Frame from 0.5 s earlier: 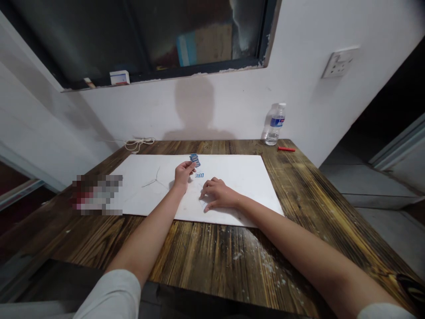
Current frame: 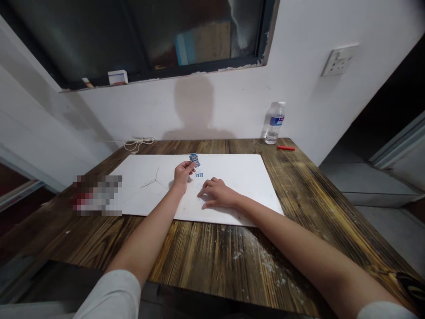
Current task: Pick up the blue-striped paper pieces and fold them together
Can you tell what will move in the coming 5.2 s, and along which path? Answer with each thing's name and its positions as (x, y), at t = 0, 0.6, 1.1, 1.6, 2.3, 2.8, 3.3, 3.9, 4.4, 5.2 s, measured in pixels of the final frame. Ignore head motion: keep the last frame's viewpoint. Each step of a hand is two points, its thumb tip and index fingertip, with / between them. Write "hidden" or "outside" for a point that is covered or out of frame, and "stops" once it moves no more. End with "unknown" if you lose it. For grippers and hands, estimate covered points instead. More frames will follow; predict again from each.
stack of blue-striped paper pieces: (194, 159) (194, 159) (197, 161) (196, 160) (196, 160) (196, 161) (198, 162) (202, 165) (204, 167) (192, 159)
blue-striped paper piece: hidden hidden hidden (203, 203) (203, 202) (202, 202) (205, 180) (209, 167) hidden hidden
left hand: (196, 163)/(193, 165) (197, 163)/(193, 165) (199, 164)/(195, 165) (199, 163)/(195, 165) (199, 163)/(195, 165) (199, 164)/(195, 165) (200, 165)/(196, 167) (204, 168)/(200, 170) (205, 171)/(200, 173) (194, 162)/(190, 165)
right hand: (202, 210)/(198, 197) (202, 209)/(199, 198) (204, 210)/(200, 198) (205, 210)/(201, 200) (206, 209)/(202, 202) (206, 208)/(197, 203) (204, 183)/(203, 182) (210, 172)/(205, 165) (208, 176)/(202, 165) (204, 196)/(198, 189)

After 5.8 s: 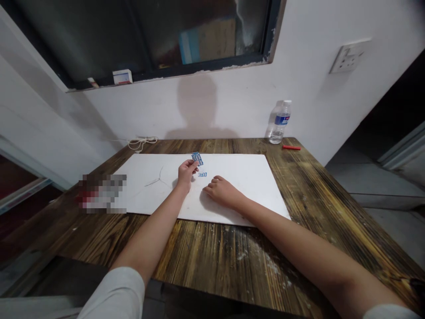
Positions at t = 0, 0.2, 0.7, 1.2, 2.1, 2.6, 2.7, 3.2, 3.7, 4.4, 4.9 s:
stack of blue-striped paper pieces: (197, 159) (197, 159) (197, 158) (197, 158) (207, 165) (211, 169) (211, 169) (205, 163) (193, 158) stops
left hand: (199, 162)/(194, 164) (199, 162)/(195, 164) (200, 162)/(195, 164) (200, 162)/(195, 164) (209, 170)/(204, 171) (211, 173)/(206, 174) (210, 173)/(205, 174) (206, 166)/(202, 168) (195, 160)/(192, 163) stops
right hand: (208, 193)/(210, 194) (209, 194)/(208, 195) (209, 193)/(213, 194) (209, 193)/(210, 194) (209, 178)/(206, 175) (215, 171)/(212, 171) (215, 171)/(212, 171) (213, 176)/(207, 169) (208, 181)/(205, 174) (202, 177)/(202, 178) (199, 180)/(201, 180)

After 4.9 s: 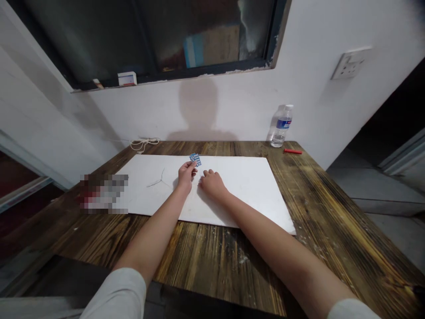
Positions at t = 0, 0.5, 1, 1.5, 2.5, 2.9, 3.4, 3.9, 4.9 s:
stack of blue-striped paper pieces: (195, 159) (196, 160) (196, 160) (196, 160) (208, 165) (209, 167) (201, 162) stops
left hand: (198, 161)/(194, 164) (198, 162)/(193, 164) (198, 162)/(194, 165) (198, 162)/(194, 165) (212, 170)/(204, 172) (212, 173)/(206, 173) (203, 164)/(200, 168) (198, 162)/(194, 165) (200, 163)/(196, 166)
right hand: (201, 182)/(203, 181) (203, 183)/(202, 183) (202, 183)/(202, 183) (205, 181)/(206, 184) (210, 167)/(212, 167) (208, 167)/(213, 171) (207, 168)/(208, 170) (206, 186)/(205, 183) (207, 185)/(207, 184)

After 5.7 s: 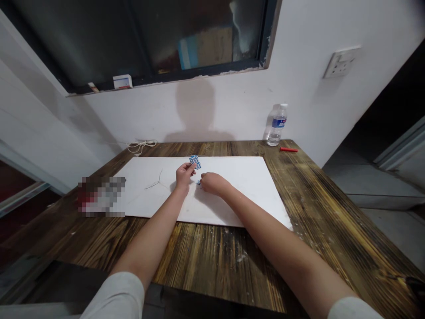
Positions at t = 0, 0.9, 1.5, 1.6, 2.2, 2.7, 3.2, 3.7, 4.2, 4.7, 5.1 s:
blue-striped paper piece: (199, 182) (199, 181) (199, 182) (200, 182) (208, 163) (206, 168) hidden hidden hidden hidden hidden
left hand: (197, 163)/(193, 167) (197, 164)/(193, 167) (197, 163)/(193, 167) (197, 163)/(193, 167) (202, 165)/(198, 169) (205, 168)/(201, 171) (195, 163)/(191, 166) stops
right hand: (205, 185)/(204, 184) (204, 185)/(203, 184) (204, 184)/(203, 184) (204, 182)/(204, 183) (209, 162)/(209, 164) (205, 164)/(208, 167) (199, 181)/(200, 180) (202, 183)/(203, 184) stops

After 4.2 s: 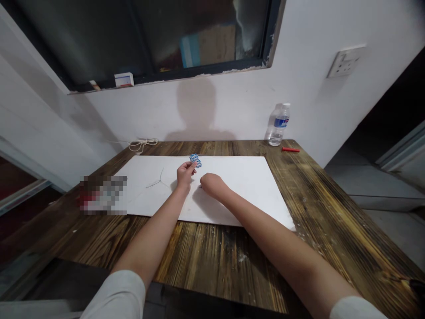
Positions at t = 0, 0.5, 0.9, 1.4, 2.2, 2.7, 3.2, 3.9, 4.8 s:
stack of blue-striped paper pieces: (195, 160) (196, 161) (196, 161) (196, 161) (203, 163) (209, 170) (209, 172) (210, 171) (213, 166)
left hand: (198, 162)/(194, 166) (198, 162)/(194, 166) (198, 162)/(194, 166) (198, 162)/(194, 166) (204, 166)/(200, 170) (207, 171)/(206, 170) (207, 173)/(209, 175) (208, 172)/(210, 164) (208, 169)/(209, 167)
right hand: (206, 184)/(204, 185) (206, 185)/(203, 186) (204, 183)/(202, 184) (208, 173)/(203, 173) (206, 165)/(205, 156) (210, 172)/(209, 171) (213, 173)/(213, 176) (210, 174)/(212, 176) (210, 168)/(211, 169)

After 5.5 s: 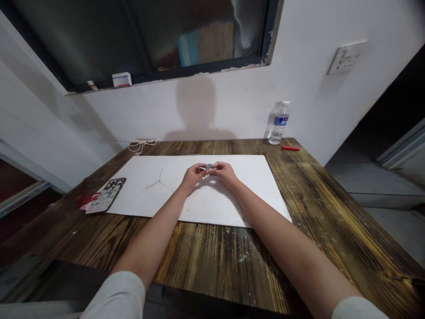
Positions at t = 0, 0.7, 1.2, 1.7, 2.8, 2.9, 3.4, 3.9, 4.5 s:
left hand: (210, 171)/(208, 167) (211, 171)/(211, 170) (208, 168)/(208, 169) (208, 168)/(208, 168) (209, 169)/(209, 170) (210, 169)/(209, 169) (207, 167)/(204, 169) (209, 173)/(209, 173) (209, 174)/(212, 176)

